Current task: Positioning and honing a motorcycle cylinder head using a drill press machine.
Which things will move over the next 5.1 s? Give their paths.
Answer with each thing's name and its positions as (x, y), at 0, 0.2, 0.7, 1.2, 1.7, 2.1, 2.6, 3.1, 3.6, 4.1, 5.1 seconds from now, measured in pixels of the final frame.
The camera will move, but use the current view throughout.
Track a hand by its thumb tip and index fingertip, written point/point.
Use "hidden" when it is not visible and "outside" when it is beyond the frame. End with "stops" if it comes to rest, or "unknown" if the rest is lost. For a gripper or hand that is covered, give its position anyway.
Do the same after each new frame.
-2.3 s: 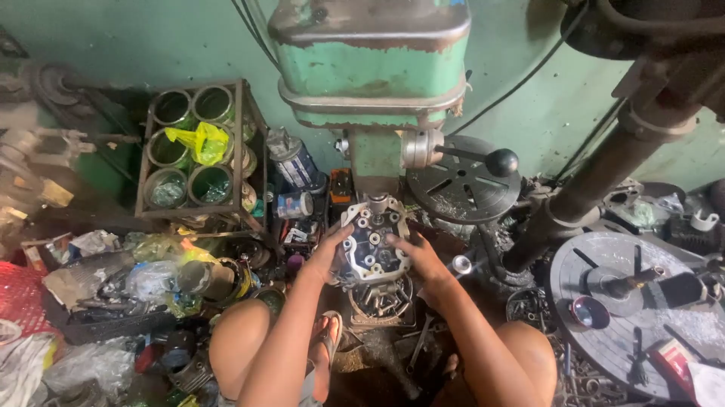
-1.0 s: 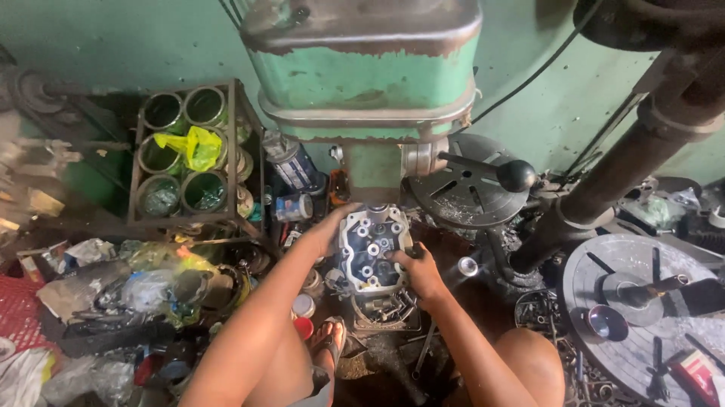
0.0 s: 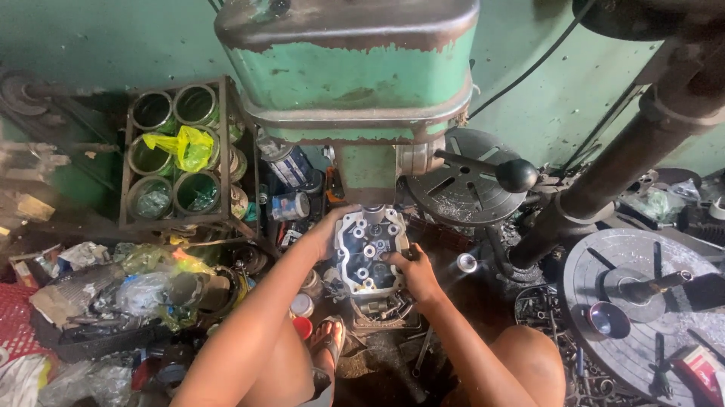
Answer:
left hand: (361, 210)/(365, 224) (364, 211)/(368, 228) (276, 117)/(283, 126) (287, 99)/(292, 101) (339, 195)/(324, 209) (345, 207)/(364, 223) (342, 219)/(355, 229) (347, 222)/(357, 230) (347, 222)/(358, 229) (348, 223)/(358, 231) (354, 223)/(362, 231)
right hand: (369, 256)/(382, 252) (369, 258)/(383, 250) (381, 261)/(391, 258) (378, 264)/(386, 263) (380, 263)/(388, 259) (379, 254)/(388, 249) (379, 256)/(390, 249) (378, 254)/(388, 248) (379, 255)/(389, 248) (378, 254)/(388, 247) (352, 214)/(372, 201)

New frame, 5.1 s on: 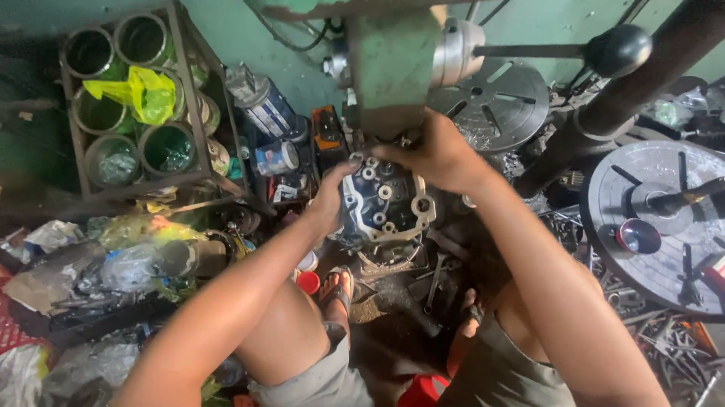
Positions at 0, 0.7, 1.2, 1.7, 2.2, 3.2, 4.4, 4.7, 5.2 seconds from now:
left hand: (361, 163)/(369, 173) (355, 161)/(370, 175) (357, 160)/(363, 170) (358, 160)/(370, 171) (357, 160)/(368, 158) (355, 153)/(367, 149) (352, 156)/(364, 151) (352, 161)/(365, 150) (349, 157)/(357, 149)
right hand: (366, 148)/(388, 130) (372, 154)/(392, 130) (359, 153)/(397, 117) (364, 158)/(387, 130) (364, 159)/(380, 142) (359, 147)/(388, 128) (367, 147)/(386, 123) (362, 149)/(393, 122) (372, 159)/(383, 125)

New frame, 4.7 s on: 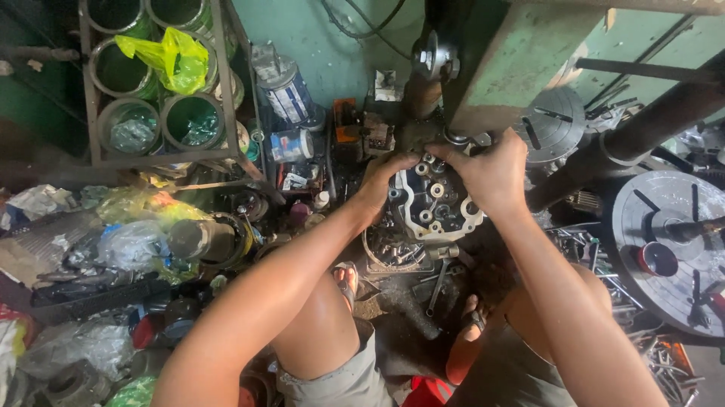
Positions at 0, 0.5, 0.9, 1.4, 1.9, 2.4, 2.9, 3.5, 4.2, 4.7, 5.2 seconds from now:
left hand: (424, 157)/(425, 148) (426, 153)/(417, 147) (433, 154)/(428, 151) (430, 149)/(414, 148) (416, 154)/(413, 158) (428, 154)/(421, 157) (421, 155)/(421, 161) (406, 156)/(390, 165) (401, 141)/(387, 143) (405, 131)/(391, 138) (402, 130)/(390, 134)
right hand: (433, 146)/(465, 123) (444, 158)/(457, 124) (436, 146)/(457, 144) (467, 151)/(487, 136) (506, 170)/(495, 166) (425, 137)/(457, 139) (452, 163)/(443, 103) (511, 159)/(500, 182) unknown

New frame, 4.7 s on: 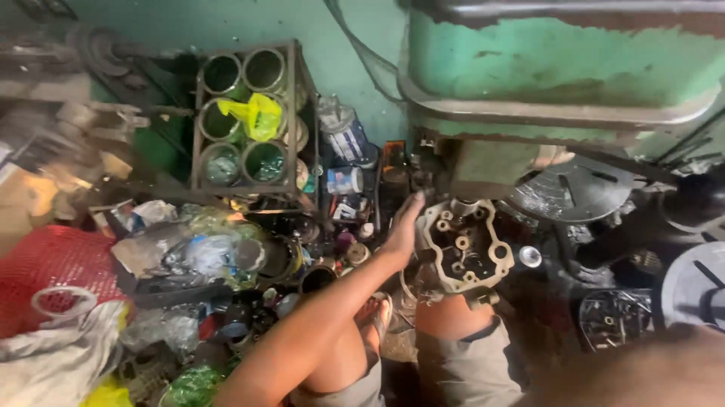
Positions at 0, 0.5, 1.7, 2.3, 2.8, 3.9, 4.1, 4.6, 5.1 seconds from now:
left hand: (426, 190)/(420, 190) (423, 189)/(419, 188) (466, 245)/(451, 247) (444, 244)/(436, 245) (458, 241)/(445, 246) (471, 243)/(450, 245) (460, 245)/(446, 251) (469, 237)/(453, 253) (472, 236)/(451, 249)

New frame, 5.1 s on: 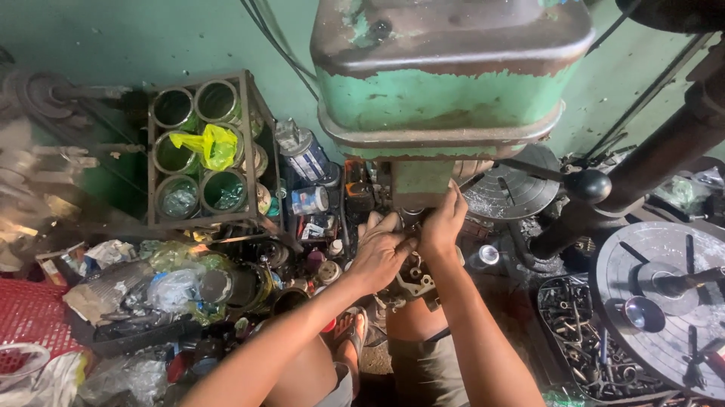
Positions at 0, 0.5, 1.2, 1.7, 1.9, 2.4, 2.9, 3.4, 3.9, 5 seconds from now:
left hand: (418, 241)/(402, 255) (419, 243)/(403, 255) (422, 245)/(407, 255) (424, 241)/(414, 254) (428, 238)/(414, 251) (427, 237)/(413, 252) (418, 251)/(407, 257) (425, 241)/(415, 255) stops

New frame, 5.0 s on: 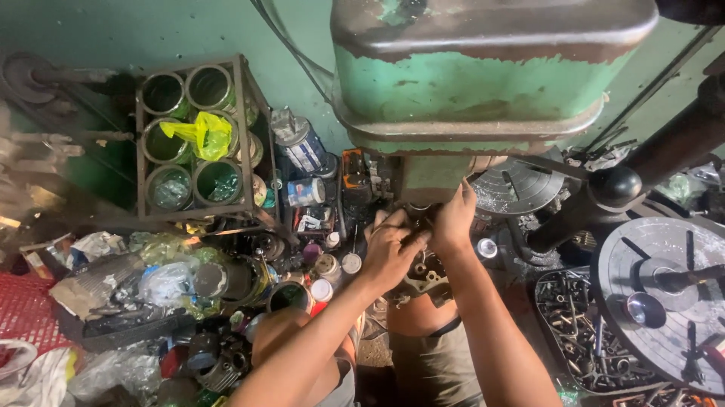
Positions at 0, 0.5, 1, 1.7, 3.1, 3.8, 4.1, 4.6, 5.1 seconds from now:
aluminium motorcycle cylinder head: (420, 254) (419, 255) (418, 254) (416, 256) (411, 245) (403, 244) (407, 247) (407, 243) (412, 244)
left hand: (432, 232)/(420, 250) (427, 244)/(416, 250) (434, 237)/(419, 250) (431, 235)/(414, 255) (391, 198)/(410, 211) (392, 198)/(404, 210) (392, 203)/(404, 215) (388, 202)/(396, 212) (350, 147)/(349, 143)
right hand: (446, 178)/(432, 170) (447, 184)/(426, 181) (442, 170)/(441, 168) (444, 178)/(431, 167) (418, 246)/(429, 232) (410, 250)/(420, 240) (414, 249)/(421, 240) (419, 240)/(427, 235) (417, 245)/(425, 239)

